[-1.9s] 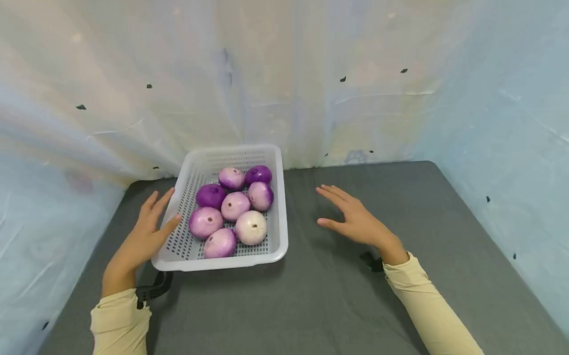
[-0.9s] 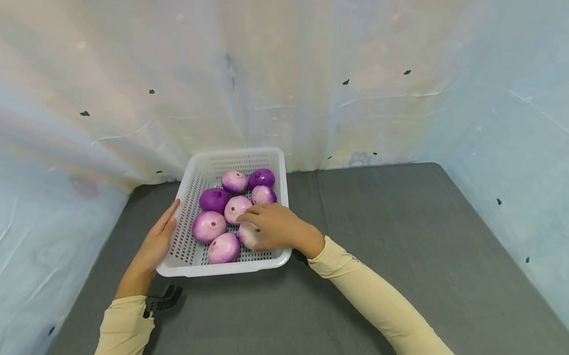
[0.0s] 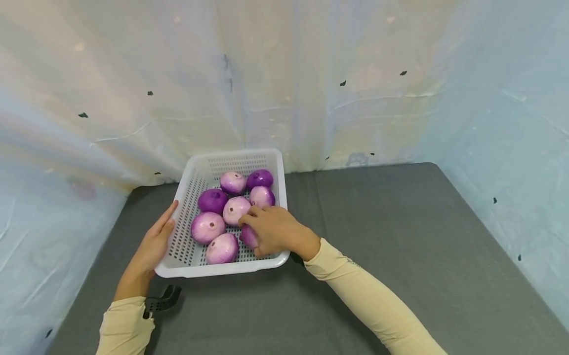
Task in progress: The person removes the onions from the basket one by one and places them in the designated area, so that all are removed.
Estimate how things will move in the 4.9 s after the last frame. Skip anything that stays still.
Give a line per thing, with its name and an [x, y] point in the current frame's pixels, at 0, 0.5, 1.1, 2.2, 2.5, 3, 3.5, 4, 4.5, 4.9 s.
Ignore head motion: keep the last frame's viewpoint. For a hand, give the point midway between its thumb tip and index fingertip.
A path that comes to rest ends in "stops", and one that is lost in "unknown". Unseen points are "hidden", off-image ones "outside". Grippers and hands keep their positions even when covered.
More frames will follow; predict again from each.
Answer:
light purple onion with white base: [254, 234] [255, 235] [261, 215] [274, 200] [277, 198] [286, 188] [300, 180] [307, 185] [310, 192] [310, 192]
right hand: [244, 239] [246, 238] [255, 218] [271, 199] [276, 198] [283, 188] [297, 179] [305, 184] [308, 191] [308, 191]

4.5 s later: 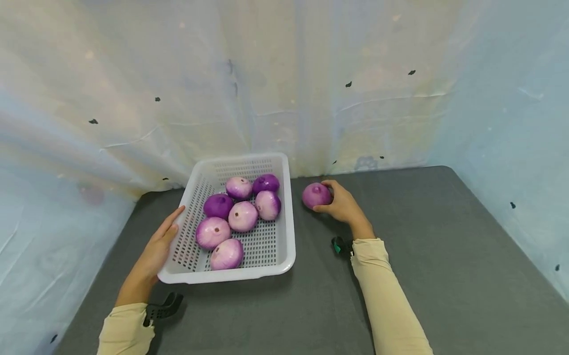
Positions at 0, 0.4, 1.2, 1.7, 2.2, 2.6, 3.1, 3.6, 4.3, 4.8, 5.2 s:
purple onion with pink base: [227, 254] [227, 254] [227, 254] [227, 254] [228, 255] [234, 254] [240, 247] [243, 243] [247, 245] [248, 247] [241, 240]
right hand: [315, 195] [315, 195] [269, 194] [231, 250] [230, 263] [236, 257] [230, 250] [230, 242] [238, 250] [239, 250] [232, 242]

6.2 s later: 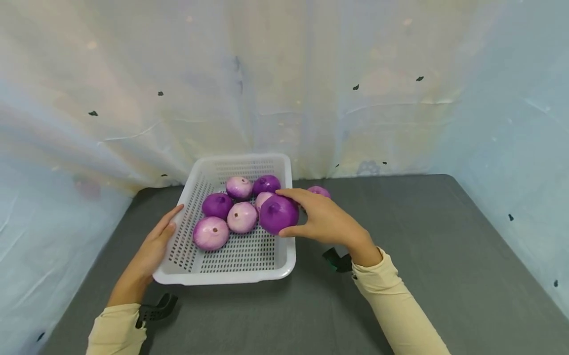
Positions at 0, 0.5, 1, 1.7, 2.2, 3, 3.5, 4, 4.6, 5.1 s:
purple onion with pink base: [278, 215] [303, 200] [309, 197] [328, 191] [337, 189] [350, 188] [351, 193] [351, 197] stops
right hand: [274, 216] [299, 199] [306, 195] [326, 189] [334, 186] [348, 185] [348, 190] [348, 194] stops

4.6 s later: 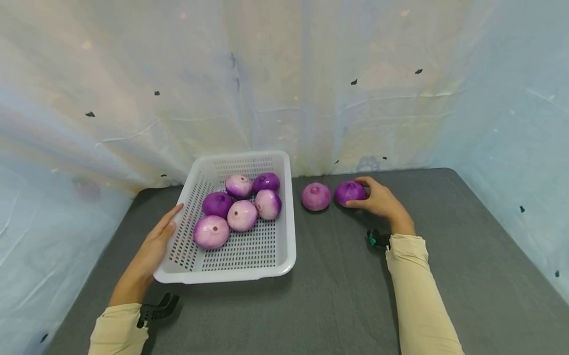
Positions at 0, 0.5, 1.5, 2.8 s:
right hand: [349, 192] [348, 193] [332, 184] [255, 201]

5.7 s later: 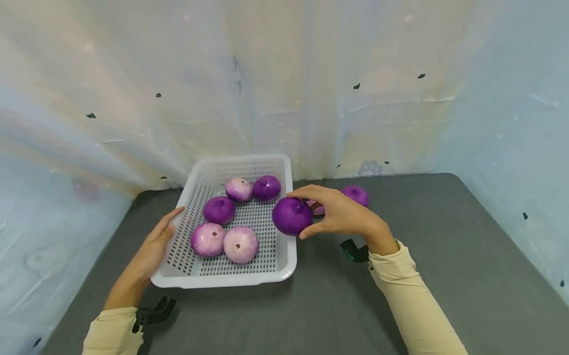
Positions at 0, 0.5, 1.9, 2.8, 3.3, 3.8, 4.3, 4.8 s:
dark purple onion with pale base: [292, 216] [303, 212] [368, 188] [382, 184] [385, 190] [388, 195] stops
right hand: [290, 218] [301, 214] [366, 187] [380, 182] [384, 188] [386, 193] [387, 192] [370, 184]

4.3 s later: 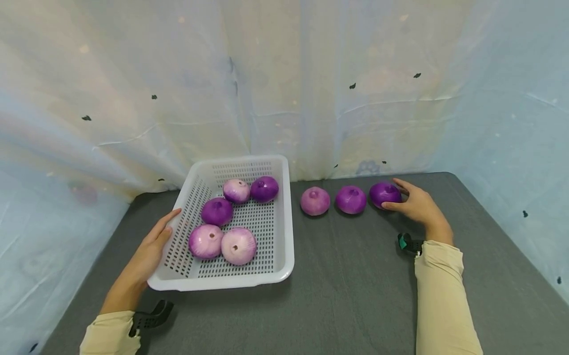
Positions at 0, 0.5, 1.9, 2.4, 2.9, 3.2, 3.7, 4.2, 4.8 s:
purple onion with pale pink base: [238, 246] [238, 246] [240, 247] [247, 244] [245, 244] [235, 259] [237, 257] [239, 257] [245, 259]
right hand: [385, 191] [368, 183] [238, 254] [237, 247] [242, 241] [228, 242] [237, 262] [225, 249] [238, 263]

